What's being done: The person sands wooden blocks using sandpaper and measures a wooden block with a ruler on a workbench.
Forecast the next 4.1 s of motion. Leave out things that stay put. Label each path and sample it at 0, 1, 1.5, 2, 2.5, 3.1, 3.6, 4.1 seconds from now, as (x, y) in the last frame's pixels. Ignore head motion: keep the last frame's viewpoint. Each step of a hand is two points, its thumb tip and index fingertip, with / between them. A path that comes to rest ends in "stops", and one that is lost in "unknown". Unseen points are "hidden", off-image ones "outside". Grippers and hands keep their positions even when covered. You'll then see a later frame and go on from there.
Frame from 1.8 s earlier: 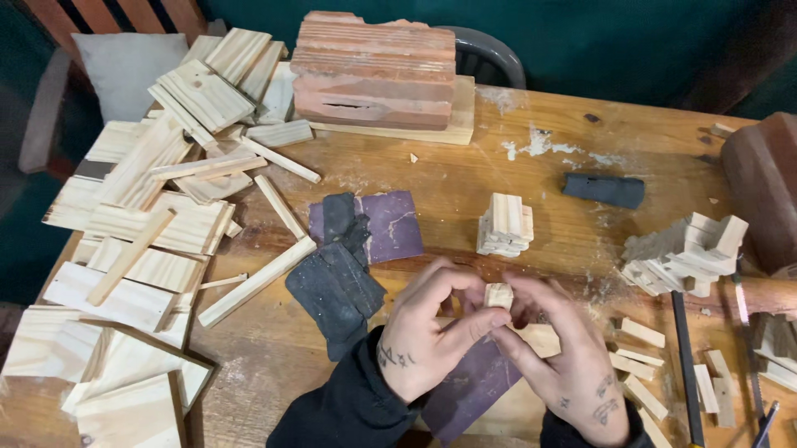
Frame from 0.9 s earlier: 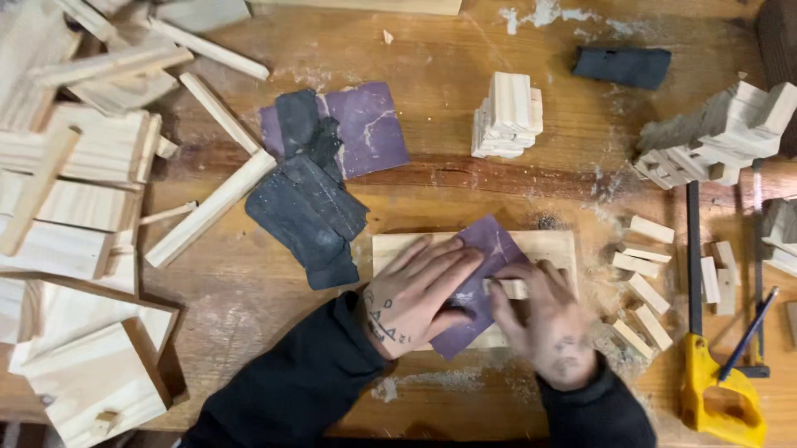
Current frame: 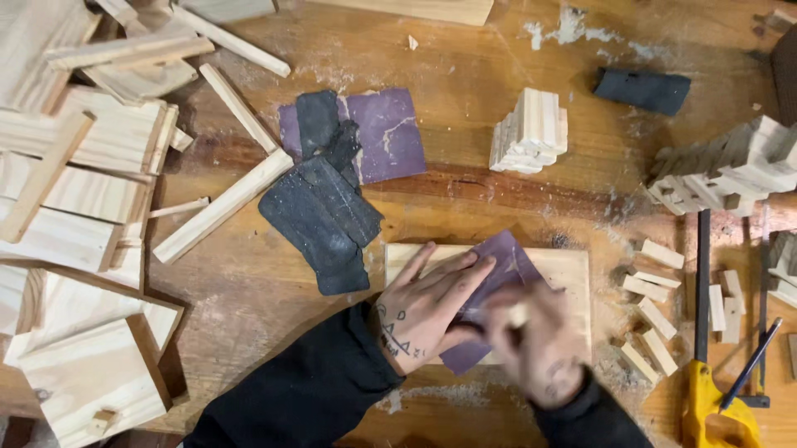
small wooden block: (517, 316) (515, 322) (539, 300) (538, 303) (531, 320) (523, 314) (509, 318) (540, 293)
left hand: (480, 338)/(490, 262) (475, 338)/(489, 266) (475, 342)/(490, 269) (482, 339)/(493, 274) (484, 352)/(488, 282) stops
right hand: (504, 298)/(508, 292) (494, 316)/(507, 315) (494, 305)/(519, 297) (499, 304)/(518, 300) (484, 335)/(507, 304) (493, 307)/(515, 306) (473, 319)/(498, 313) (494, 316)/(506, 307)

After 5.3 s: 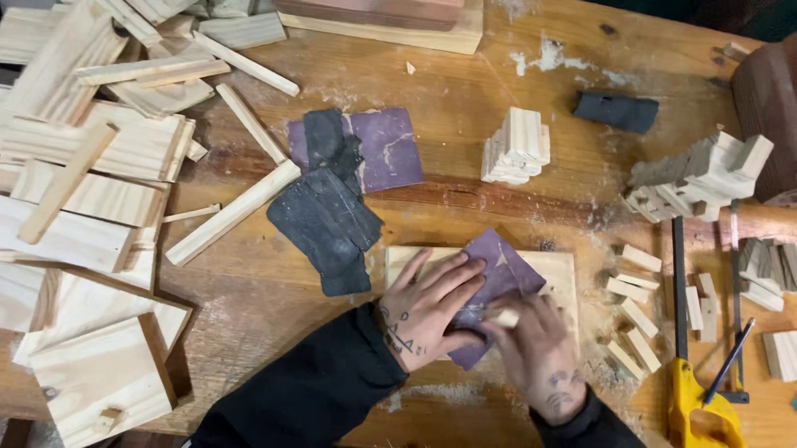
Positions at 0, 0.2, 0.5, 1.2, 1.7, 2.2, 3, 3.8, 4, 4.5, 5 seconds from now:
small wooden block: (506, 319) (508, 311) (496, 317) (524, 317) (524, 325) (537, 323) (514, 352) (501, 343) (516, 332) (522, 332) (524, 346)
purple sandpaper sheet: (487, 297) (486, 298) (487, 297) (486, 297) (485, 298) (487, 296) (451, 302) stops
left hand: (483, 345)/(481, 279) (479, 343)/(480, 278) (483, 346)/(481, 279) (479, 341)/(480, 273) (483, 344)/(480, 274) (482, 327)/(478, 275) (482, 360)/(487, 303) (483, 359)/(495, 297) (482, 358)/(491, 297) (483, 359)/(491, 297) (477, 360)/(491, 302)
right hand: (488, 319)/(492, 308) (502, 307)/(503, 306) (483, 325)/(491, 304) (504, 301)/(515, 299) (506, 304)/(529, 294) (515, 303)/(541, 305) (492, 339)/(493, 329) (496, 332)/(496, 324) (512, 317)/(512, 308) (511, 311)/(510, 305) (493, 331)/(508, 314)

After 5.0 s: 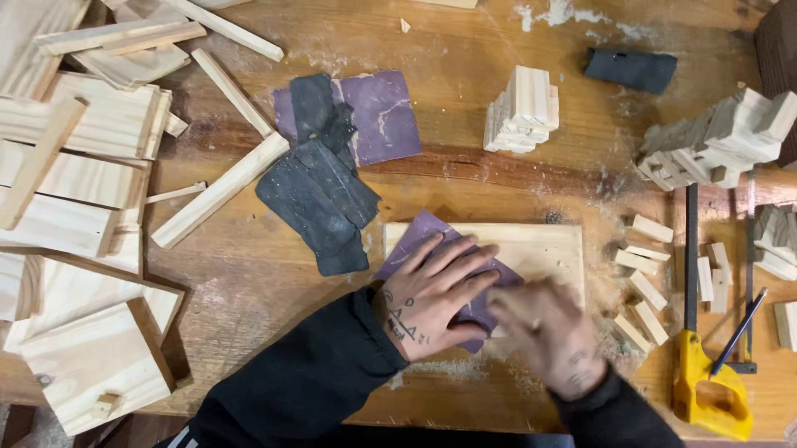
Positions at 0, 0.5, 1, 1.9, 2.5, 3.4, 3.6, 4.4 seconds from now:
small wooden block: (528, 320) (515, 295) (508, 300) (550, 292) (519, 301) (511, 302) (520, 278) (499, 303)
right hand: (496, 305)/(512, 287) (503, 302)/(518, 279) (511, 293)/(507, 285) (520, 313)/(530, 286) (512, 313)/(507, 287) (508, 304)/(496, 287) (535, 296)/(554, 282) (503, 311)/(500, 287)

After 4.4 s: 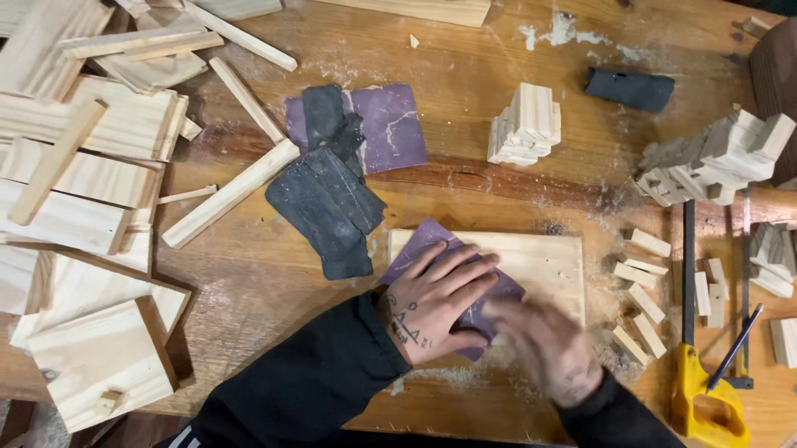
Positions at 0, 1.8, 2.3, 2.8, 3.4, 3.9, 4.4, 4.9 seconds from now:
small wooden block: (501, 312) (486, 321) (505, 310) (513, 297) (509, 319) (488, 323) (494, 326) (495, 322)
right hand: (504, 320)/(502, 297) (487, 336)/(493, 307) (496, 328)/(510, 302) (503, 313)/(501, 301) (510, 337)/(520, 327) (512, 322)/(491, 297) (485, 323)/(496, 301) (485, 331)/(500, 306)

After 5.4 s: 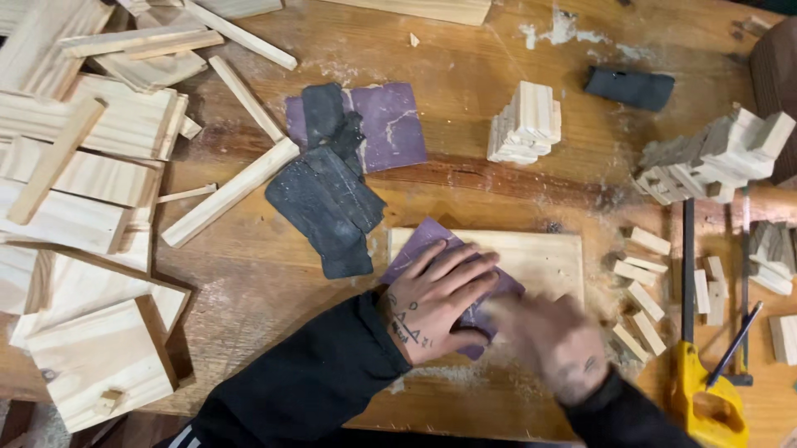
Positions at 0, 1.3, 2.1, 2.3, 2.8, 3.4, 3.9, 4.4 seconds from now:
small wooden block: (501, 312) (528, 295) (518, 291) (514, 296) (546, 305) (603, 354) (658, 399) (653, 402)
purple sandpaper sheet: (452, 287) (450, 286) (448, 287) (450, 287) (451, 291) (395, 211) (466, 229) (459, 285)
left hand: (493, 347)/(493, 275) (486, 341)/(494, 275) (490, 344)/(496, 276) (491, 345)/(495, 274) (486, 347)/(496, 272) (388, 221)/(369, 200) (449, 287)/(473, 257) (460, 325)/(503, 302)
right hand: (486, 330)/(491, 305) (512, 312)/(520, 282) (503, 315)/(506, 290) (502, 306)/(496, 301) (536, 313)/(540, 285) (588, 357)/(593, 337) (643, 398)/(650, 378) (639, 402)/(644, 379)

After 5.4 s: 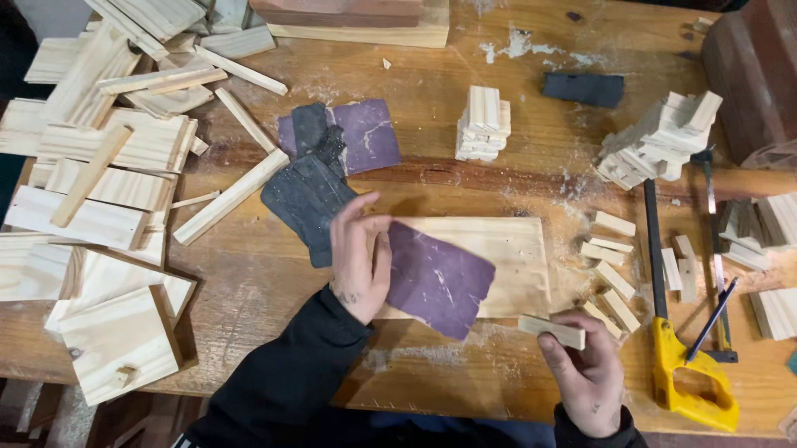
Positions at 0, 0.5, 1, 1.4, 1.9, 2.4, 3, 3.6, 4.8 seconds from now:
small wooden block: (552, 331) (494, 247) (474, 249) (474, 239) (485, 258) (502, 247) (485, 256) (492, 271) (508, 256)
purple sandpaper sheet: (436, 279) (431, 263) stops
left hand: (381, 234)/(385, 224) (470, 261)/(460, 224) (455, 245)/(450, 221) (449, 236)/(452, 204) (456, 254)/(467, 243) (468, 274)/(457, 233) (469, 288)/(458, 236) (467, 286)/(467, 237) (468, 286)/(468, 236)
right hand: (548, 340)/(563, 322) (512, 253)/(497, 238) (493, 271)/(487, 250) (490, 270)/(490, 245) (482, 276)/(481, 253) (494, 255)/(513, 232) (467, 262)/(479, 251) (476, 265)/(484, 253) (481, 265)/(485, 265)

